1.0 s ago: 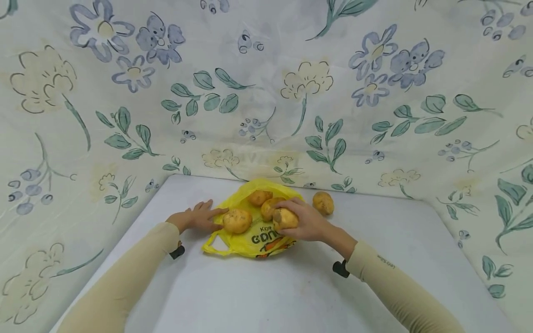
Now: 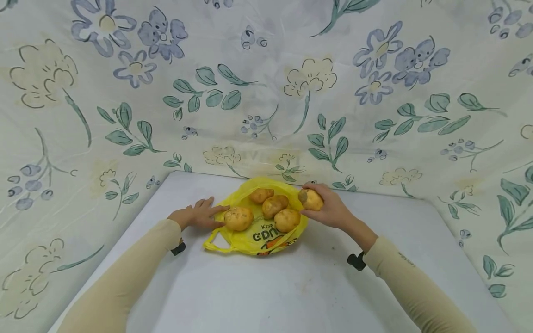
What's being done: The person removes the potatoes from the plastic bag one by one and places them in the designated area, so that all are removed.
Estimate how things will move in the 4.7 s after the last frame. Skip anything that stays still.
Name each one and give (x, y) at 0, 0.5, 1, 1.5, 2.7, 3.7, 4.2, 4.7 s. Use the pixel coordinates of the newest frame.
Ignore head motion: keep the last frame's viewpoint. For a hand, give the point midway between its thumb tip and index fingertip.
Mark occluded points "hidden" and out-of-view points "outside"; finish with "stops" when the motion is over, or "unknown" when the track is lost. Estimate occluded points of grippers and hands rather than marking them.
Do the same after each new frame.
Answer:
small yellow potato: (311, 200) (318, 198) (331, 194) (339, 194) (343, 186) (348, 190) (342, 188) (347, 187)
right hand: (287, 199) (295, 197) (309, 193) (317, 192) (321, 184) (328, 188) (320, 187) (326, 186)

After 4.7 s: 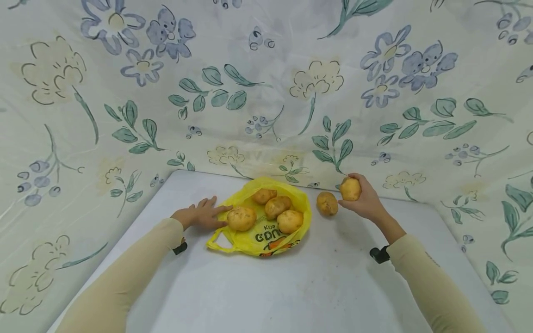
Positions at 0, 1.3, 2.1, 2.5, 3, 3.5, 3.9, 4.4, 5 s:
small yellow potato: (351, 190) (353, 194) (352, 196) (351, 198) (349, 206) stops
right hand: (330, 188) (334, 193) (335, 195) (333, 198) (332, 203) stops

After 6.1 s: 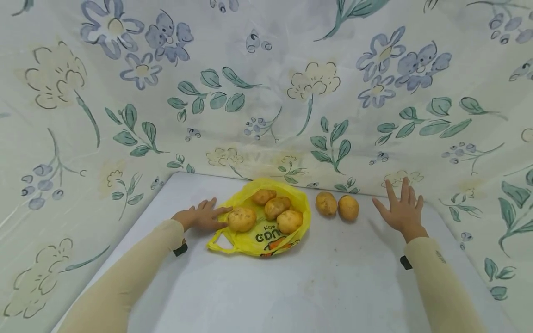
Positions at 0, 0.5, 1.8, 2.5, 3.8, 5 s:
right hand: (365, 189) (367, 190) (364, 197) (344, 192) (277, 187) (230, 199)

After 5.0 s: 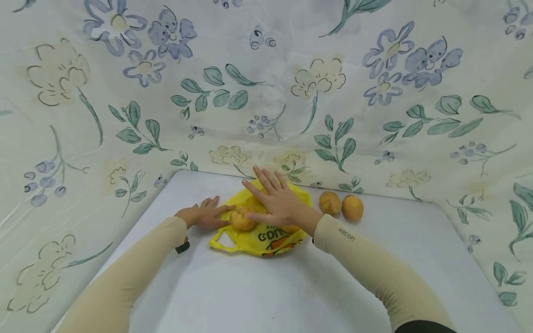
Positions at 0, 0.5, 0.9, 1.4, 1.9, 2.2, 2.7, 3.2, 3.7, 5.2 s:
large yellow potato: (243, 218) (243, 218) (243, 218) (243, 218) (242, 219) (240, 219) (240, 221) (239, 226) (238, 228) (238, 221)
right hand: (233, 198) (225, 213) (222, 221) (217, 219) (217, 216) (218, 215) (217, 218) (217, 224) (217, 231) (219, 222)

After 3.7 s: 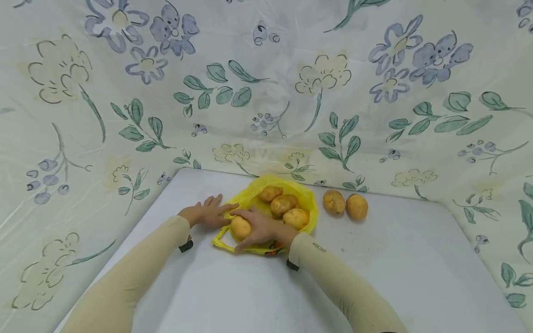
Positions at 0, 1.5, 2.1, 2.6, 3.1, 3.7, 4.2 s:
large yellow potato: (241, 227) (241, 219) (240, 227) (248, 229) (252, 229) stops
right hand: (220, 229) (222, 220) (220, 231) (228, 231) (231, 232) stops

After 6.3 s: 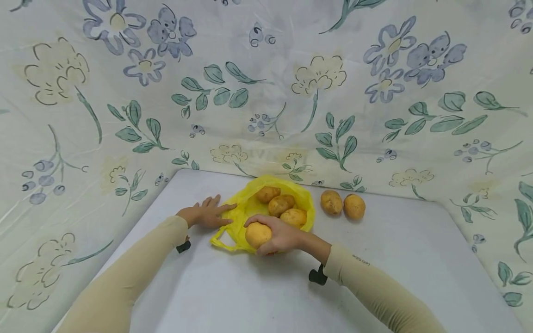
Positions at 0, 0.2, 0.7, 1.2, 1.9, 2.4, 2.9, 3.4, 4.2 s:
large yellow potato: (258, 235) (259, 235) (257, 240) (258, 242) (258, 244) (266, 239) (284, 222) (298, 217) (320, 204)
right hand: (238, 237) (239, 238) (237, 241) (237, 245) (238, 249) (244, 243) (262, 228) (276, 220) (294, 207)

